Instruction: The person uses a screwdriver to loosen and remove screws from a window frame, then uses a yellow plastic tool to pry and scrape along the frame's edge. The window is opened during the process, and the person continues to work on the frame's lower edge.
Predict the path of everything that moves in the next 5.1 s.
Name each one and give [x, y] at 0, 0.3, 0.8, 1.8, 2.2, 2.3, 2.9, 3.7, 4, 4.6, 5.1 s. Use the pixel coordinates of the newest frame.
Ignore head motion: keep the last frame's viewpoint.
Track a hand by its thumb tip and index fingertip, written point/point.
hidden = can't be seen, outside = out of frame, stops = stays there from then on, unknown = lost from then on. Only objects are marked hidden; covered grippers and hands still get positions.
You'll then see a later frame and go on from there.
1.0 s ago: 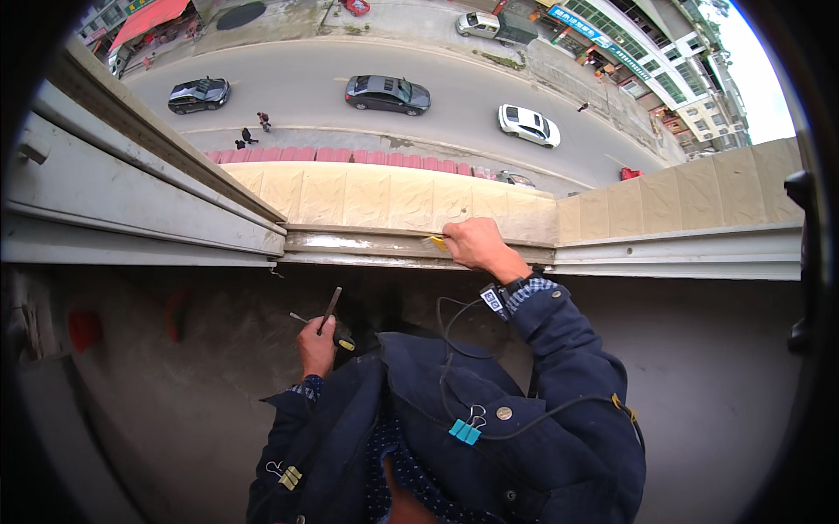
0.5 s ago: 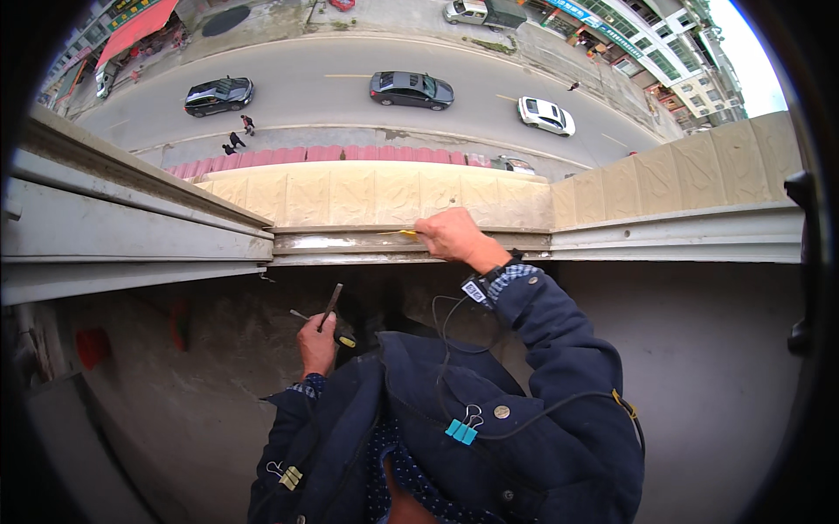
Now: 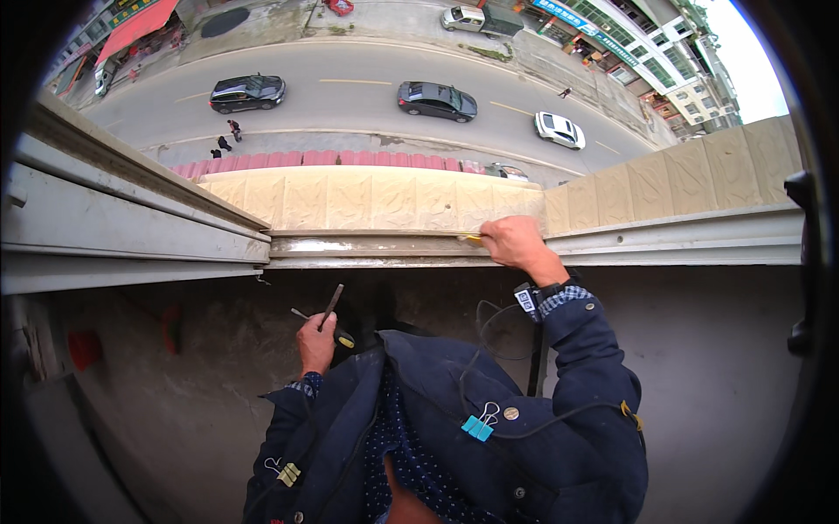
small yellow-handled brush: [473, 237] [363, 240] [459, 247] [423, 243] [467, 242] [439, 240] [362, 266] [401, 260] [357, 259] [455, 259] [485, 257]
black and yellow screwdriver: [329, 329] [327, 333] [329, 331] [327, 314] [345, 317] [347, 317] [330, 331] [338, 324] [331, 324] [341, 320] [338, 319]
flat steel chisel: [330, 310] [326, 312] [330, 309] [331, 293] [351, 296] [354, 295] [345, 316] [354, 307] [343, 306] [357, 304] [353, 304]
left hand: [331, 315]/[328, 316] [327, 319]/[325, 319] [330, 316]/[329, 317] [333, 300]/[330, 298] [352, 304]/[348, 300] [355, 303]/[351, 300] [345, 323]/[342, 320] [350, 313]/[347, 311] [343, 313]/[340, 311] [353, 311]/[350, 308] [351, 310]/[347, 308]
right hand: [482, 239]/[486, 237] [381, 243]/[386, 241] [470, 251]/[471, 250] [441, 246]/[444, 247] [480, 245]/[482, 247] [454, 244]/[454, 243] [376, 274]/[381, 274] [414, 264]/[414, 261] [373, 264]/[374, 261] [470, 267]/[472, 266] [495, 262]/[497, 261]

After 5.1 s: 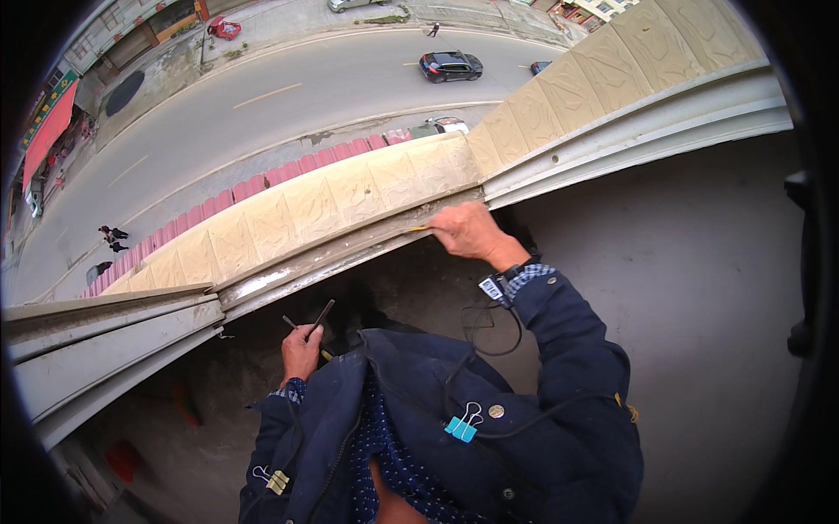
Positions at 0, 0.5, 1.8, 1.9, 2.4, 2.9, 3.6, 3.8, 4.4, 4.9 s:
small yellow-handled brush: [422, 228] [451, 217] [364, 267] [381, 260] [444, 259] [446, 241] [447, 243] [459, 239] [468, 233] [461, 236]
black and yellow screwdriver: [311, 341] [309, 339] [368, 312] [373, 311] [415, 305] [431, 308] [437, 321] [437, 314] [427, 297] [408, 285]
flat steel chisel: [319, 321] [317, 319] [369, 280] [380, 280] [434, 284] [460, 278] [477, 278] [481, 277] [475, 271] [465, 269]
left hand: [318, 328]/[315, 326] [317, 326]/[314, 324] [368, 291]/[372, 302] [382, 293]/[383, 304] [434, 296]/[432, 302] [459, 306]/[440, 319] [473, 320]/[441, 325] [468, 316]/[448, 318] [434, 314]/[450, 283] [392, 314]/[388, 279]
right hand: [434, 229]/[436, 228] [461, 215]/[465, 217] [388, 283]/[373, 272] [396, 287]/[381, 280] [441, 289]/[428, 288] [452, 266]/[436, 271] [460, 264]/[449, 279] [463, 263]/[458, 281] [462, 251]/[457, 266] [454, 244]/[446, 263]

